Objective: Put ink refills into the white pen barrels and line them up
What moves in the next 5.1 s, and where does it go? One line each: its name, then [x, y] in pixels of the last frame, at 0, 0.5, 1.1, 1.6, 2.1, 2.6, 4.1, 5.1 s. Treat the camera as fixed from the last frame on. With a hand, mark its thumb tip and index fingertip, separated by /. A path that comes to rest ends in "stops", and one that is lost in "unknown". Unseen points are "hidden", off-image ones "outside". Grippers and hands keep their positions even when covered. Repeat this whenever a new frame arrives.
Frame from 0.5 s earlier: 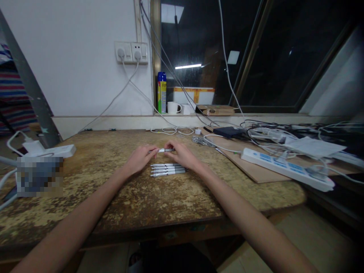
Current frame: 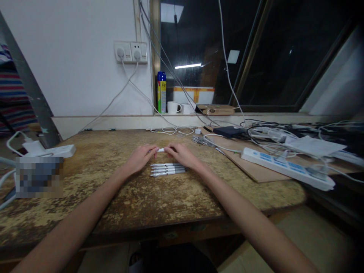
white pen barrel: [161, 150] [161, 149] [155, 147] [154, 147] [150, 144] stops
thin dark ink refill: hidden hidden [164, 144] [164, 146] [168, 137] [168, 134] [166, 133] [169, 137]
left hand: [159, 150]/[157, 158] [158, 148]/[158, 157] [156, 148]/[162, 145] [156, 148]/[162, 146] [152, 145]/[155, 140] [152, 146]/[154, 142] [152, 147]/[154, 145] [152, 145]/[154, 143]
right hand: [164, 150]/[166, 154] [165, 148]/[165, 148] [173, 141]/[170, 141] [171, 144]/[170, 147] [178, 136]/[178, 140] [177, 135]/[177, 136] [177, 134]/[177, 134] [181, 133]/[180, 138]

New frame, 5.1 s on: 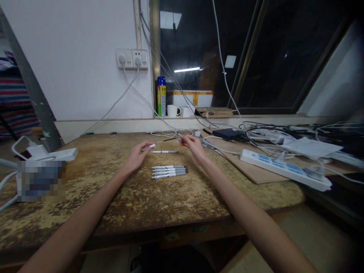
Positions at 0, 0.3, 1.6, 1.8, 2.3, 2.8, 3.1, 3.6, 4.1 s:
white pen barrel: [151, 146] [153, 147] [158, 151] [157, 151] [156, 148] [155, 147] [159, 150] stops
thin dark ink refill: [170, 140] [170, 141] [167, 148] [167, 149] [166, 147] [164, 146] hidden hidden hidden
left hand: [153, 147]/[155, 146] [155, 148]/[157, 147] [160, 152]/[163, 150] [160, 152]/[163, 150] [160, 150]/[161, 148] [157, 148]/[160, 148] [160, 150]/[163, 149] [161, 153]/[164, 150] [161, 153]/[163, 150]
right hand: [181, 135]/[180, 141] [182, 136]/[181, 141] [170, 145]/[170, 151] [170, 145]/[170, 153] [174, 142]/[170, 150] [176, 142]/[174, 141] [169, 147]/[168, 146] stops

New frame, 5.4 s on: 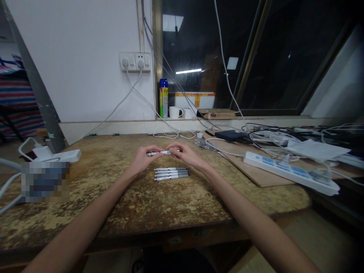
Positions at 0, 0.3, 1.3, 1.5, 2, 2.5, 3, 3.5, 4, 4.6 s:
white pen barrel: [161, 153] [161, 152] [163, 149] [162, 148] [181, 149] [184, 147] [184, 146] stops
left hand: [164, 153]/[165, 152] [164, 152]/[160, 148] [166, 152]/[166, 149] [167, 152]/[167, 148] [157, 144]/[162, 145] [157, 146]/[161, 148] [158, 154]/[161, 154] [157, 155]/[161, 155] stops
right hand: [169, 150]/[167, 151] [169, 148]/[166, 150] [167, 146]/[166, 147] [171, 141]/[168, 143] [191, 134]/[189, 138] [195, 133]/[195, 139] [196, 132]/[195, 137] [199, 131]/[196, 136] [198, 131]/[197, 136] [199, 132]/[198, 134]

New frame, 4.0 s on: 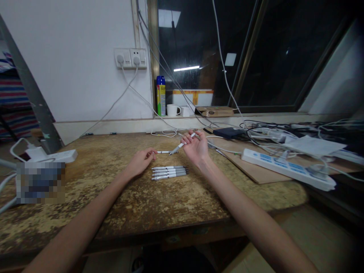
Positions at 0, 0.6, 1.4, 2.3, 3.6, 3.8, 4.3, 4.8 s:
white pen barrel: [183, 143] [184, 143] [184, 143] [160, 149] [167, 165] stops
left hand: [155, 156]/[159, 155] [154, 157]/[159, 156] [155, 157]/[159, 157] [161, 150]/[162, 148] [157, 155]/[158, 156] [161, 151]/[162, 149] [166, 150]/[166, 151] [165, 151]/[163, 152]
right hand: [196, 129]/[194, 134] [197, 130]/[195, 132] [197, 129]/[195, 133] [163, 152]/[165, 151] [181, 158]/[176, 159] [182, 154]/[176, 156] [180, 151]/[174, 145] [171, 154]/[171, 154]

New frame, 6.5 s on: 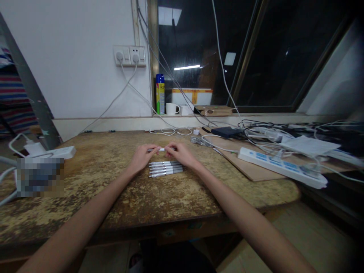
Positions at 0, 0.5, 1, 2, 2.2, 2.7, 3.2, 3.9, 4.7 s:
white pen barrel: [161, 149] [161, 150] [160, 148] [155, 146] [155, 147] [148, 144] [148, 145] [160, 151] [156, 146]
thin dark ink refill: hidden hidden hidden [163, 145] [164, 146] [169, 136] [169, 143] [173, 166] [169, 158]
left hand: [160, 149]/[161, 154] [160, 148]/[160, 154] [159, 147]/[157, 155] [156, 148]/[162, 145] [156, 148]/[164, 146] [149, 145]/[153, 142] [150, 146]/[153, 144] [166, 163]/[167, 164] [163, 158]/[162, 158]
right hand: [165, 149]/[165, 152] [165, 149]/[164, 150] [167, 148]/[165, 147] [173, 144]/[172, 145] [169, 145]/[169, 149] [176, 137]/[177, 137] [176, 137]/[176, 136] [180, 145]/[177, 144] [187, 146]/[186, 147]

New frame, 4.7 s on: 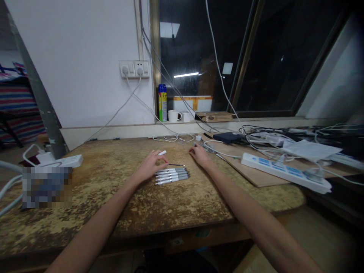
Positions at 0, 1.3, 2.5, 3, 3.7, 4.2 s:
white pen barrel: [162, 153] [153, 147] [151, 149] [155, 150] [156, 150] [160, 156]
thin dark ink refill: [175, 165] [168, 155] [171, 149] [173, 149] [173, 148] [171, 153]
left hand: [169, 165]/[168, 165] [161, 155]/[161, 157] [155, 150]/[156, 143] [155, 152]/[159, 149] [157, 152]/[159, 151] [162, 157]/[165, 155]
right hand: [191, 153]/[190, 153] [179, 154]/[178, 155] [179, 150]/[179, 149] [180, 148]/[180, 148] [181, 146]/[181, 152] [175, 151]/[175, 154]

